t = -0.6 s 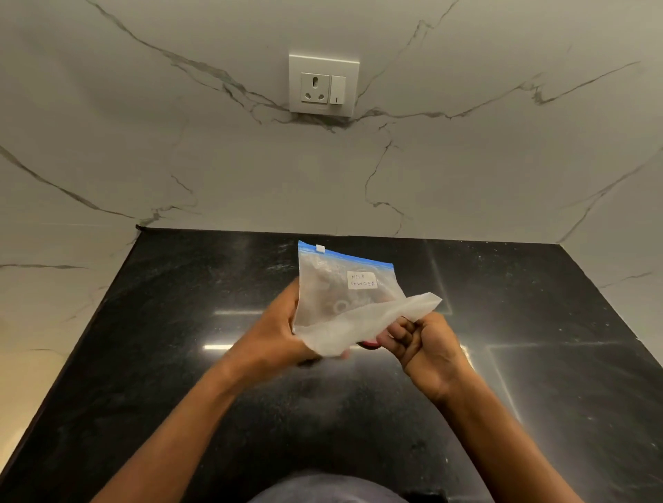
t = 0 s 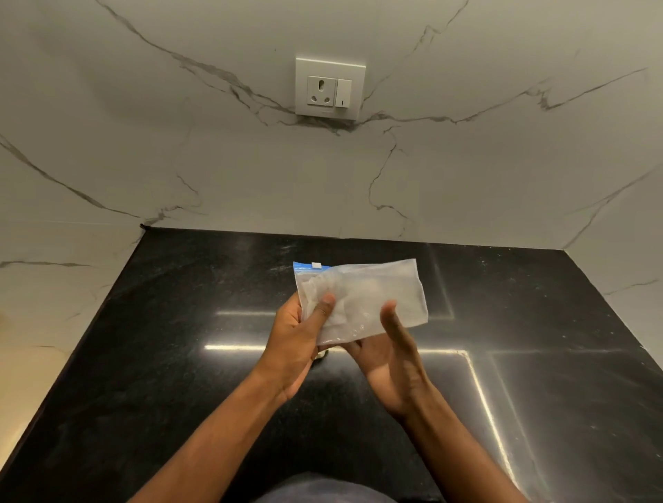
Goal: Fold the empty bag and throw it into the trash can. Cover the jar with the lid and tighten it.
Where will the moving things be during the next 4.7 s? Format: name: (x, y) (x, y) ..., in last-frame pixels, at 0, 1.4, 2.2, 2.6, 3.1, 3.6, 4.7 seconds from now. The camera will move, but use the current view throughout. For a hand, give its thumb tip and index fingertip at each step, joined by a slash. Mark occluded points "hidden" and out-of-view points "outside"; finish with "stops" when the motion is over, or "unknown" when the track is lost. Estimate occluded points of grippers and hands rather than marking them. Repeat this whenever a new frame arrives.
clear zip bag with blue seal: (360, 301) (355, 322) (228, 389) outside outside outside hidden
left hand: (330, 294)/(333, 282) (342, 306)/(352, 304) (219, 395)/(223, 370) outside outside outside outside
right hand: (376, 302)/(354, 287) (363, 322)/(349, 304) (261, 383)/(257, 350) outside outside outside outside

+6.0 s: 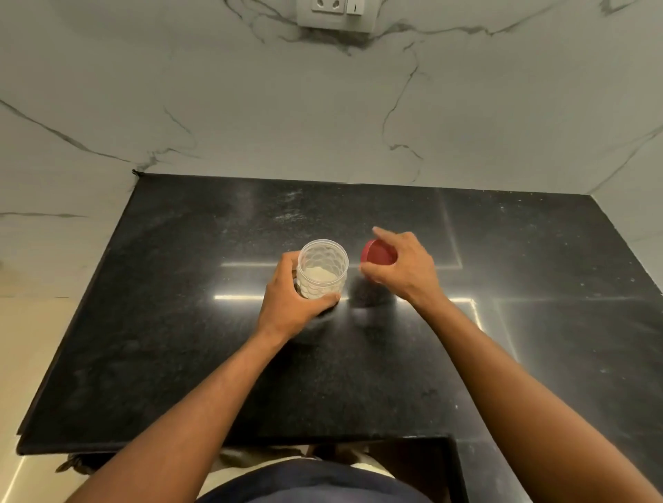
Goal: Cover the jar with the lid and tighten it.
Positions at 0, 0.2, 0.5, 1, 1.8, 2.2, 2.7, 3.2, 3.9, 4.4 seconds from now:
clear plastic jar with white powder: (321, 272) (321, 271) (312, 280) (310, 284) (320, 284) (314, 282) (312, 282) (316, 284) (316, 282) (326, 280)
red jar lid: (379, 255) (372, 232) (322, 255) (317, 258) (320, 262) (317, 258) (318, 260) (320, 263) (319, 261) (327, 260)
right hand: (362, 265)/(375, 230) (355, 229)/(377, 224) (312, 282)/(339, 269) (298, 277)/(315, 237) (286, 259)/(339, 247) (309, 279)/(312, 245) (309, 279)/(315, 244) (320, 283)/(305, 241) (317, 275)/(311, 241) (310, 295)/(332, 228)

